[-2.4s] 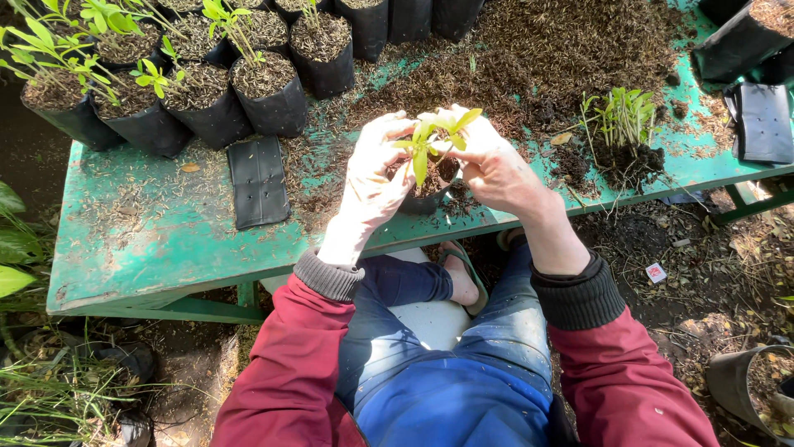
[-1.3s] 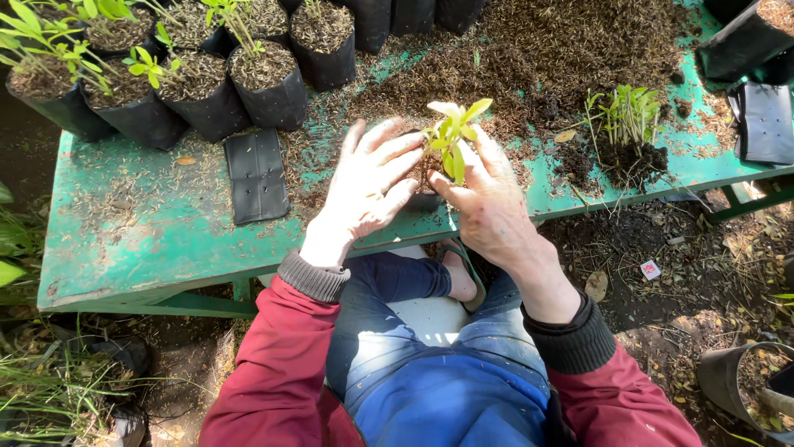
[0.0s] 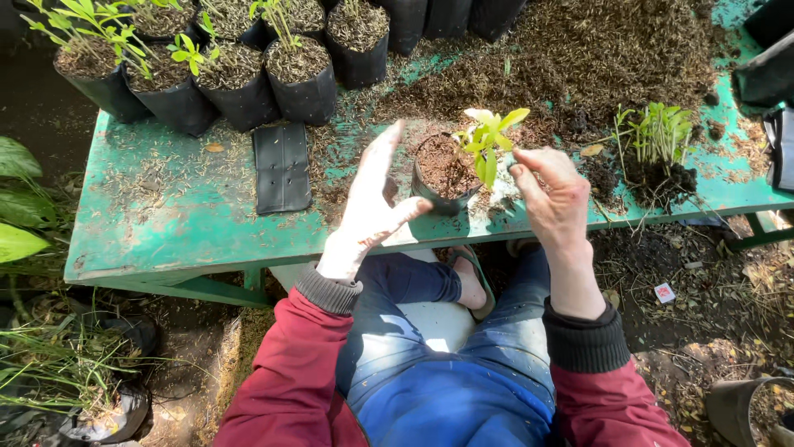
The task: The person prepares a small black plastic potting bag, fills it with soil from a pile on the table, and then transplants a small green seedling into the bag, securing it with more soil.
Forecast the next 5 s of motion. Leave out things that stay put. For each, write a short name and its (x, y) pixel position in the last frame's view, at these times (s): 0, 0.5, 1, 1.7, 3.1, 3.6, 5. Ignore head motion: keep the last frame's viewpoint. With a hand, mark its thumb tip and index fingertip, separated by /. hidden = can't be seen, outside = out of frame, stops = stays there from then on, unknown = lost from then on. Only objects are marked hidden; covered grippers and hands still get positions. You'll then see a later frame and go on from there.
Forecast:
black potting bag with soil and seedling: (444, 174) (444, 174) (447, 175) (413, 187) (106, 120) (115, 126) (182, 148)
left hand: (432, 204)/(399, 124) (438, 212)/(398, 124) (440, 218)/(417, 132) (421, 239)/(374, 140) (158, 142)/(28, 110) (161, 151)/(39, 130) (278, 201)/(218, 177)
right hand: (514, 168)/(514, 150) (523, 170)/(519, 156) (438, 211)/(474, 151) (416, 231)/(433, 177) (436, 210)/(451, 170) (437, 216)/(451, 176) (439, 208)/(450, 185)

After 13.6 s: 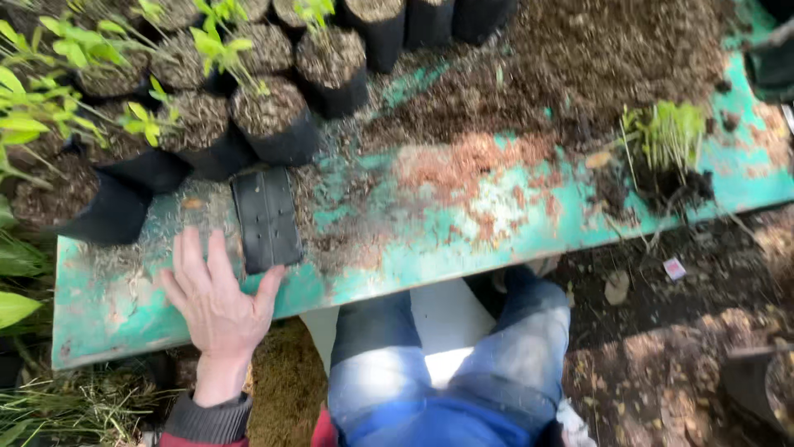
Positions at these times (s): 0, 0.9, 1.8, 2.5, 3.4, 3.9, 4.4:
mound of brown potting soil: (608, 56) (608, 56) (619, 42) (578, 84) (465, 182) (459, 181) (471, 180)
left hand: (281, 271)/(219, 236) (260, 271)/(255, 279) (374, 290)/(342, 257) stops

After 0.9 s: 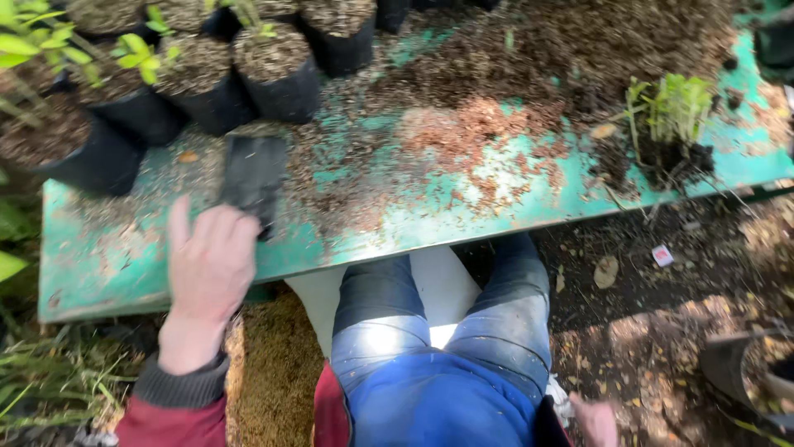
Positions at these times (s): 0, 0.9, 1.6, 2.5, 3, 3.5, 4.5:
mound of brown potting soil: (595, 35) outside (586, 31) (468, 131) (463, 128) (474, 127) (464, 133)
left hand: (257, 222)/(252, 230) (375, 241)/(341, 207) (381, 235)/(341, 203) (384, 244)/(343, 208) (378, 239)/(342, 210) (379, 241)/(341, 209) (379, 237)/(336, 206)

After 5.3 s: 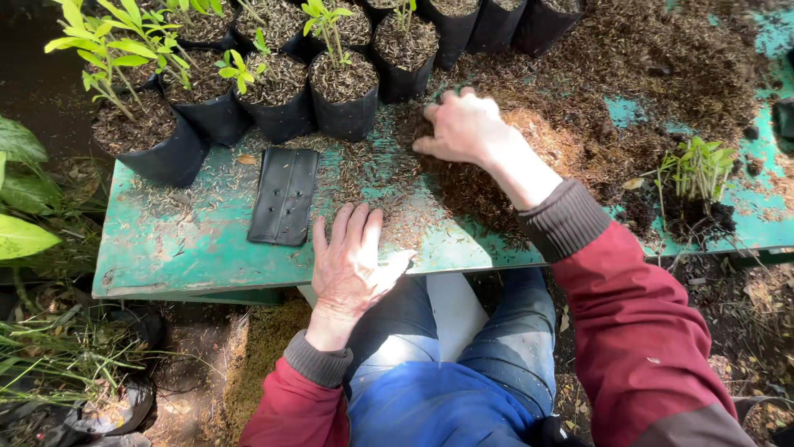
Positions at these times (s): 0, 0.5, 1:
left hand: (411, 252)/(379, 213) (457, 184)/(438, 137) (336, 205)/(319, 183)
right hand: (410, 149)/(432, 117) (535, 109)/(542, 98) (456, 215)/(459, 178)

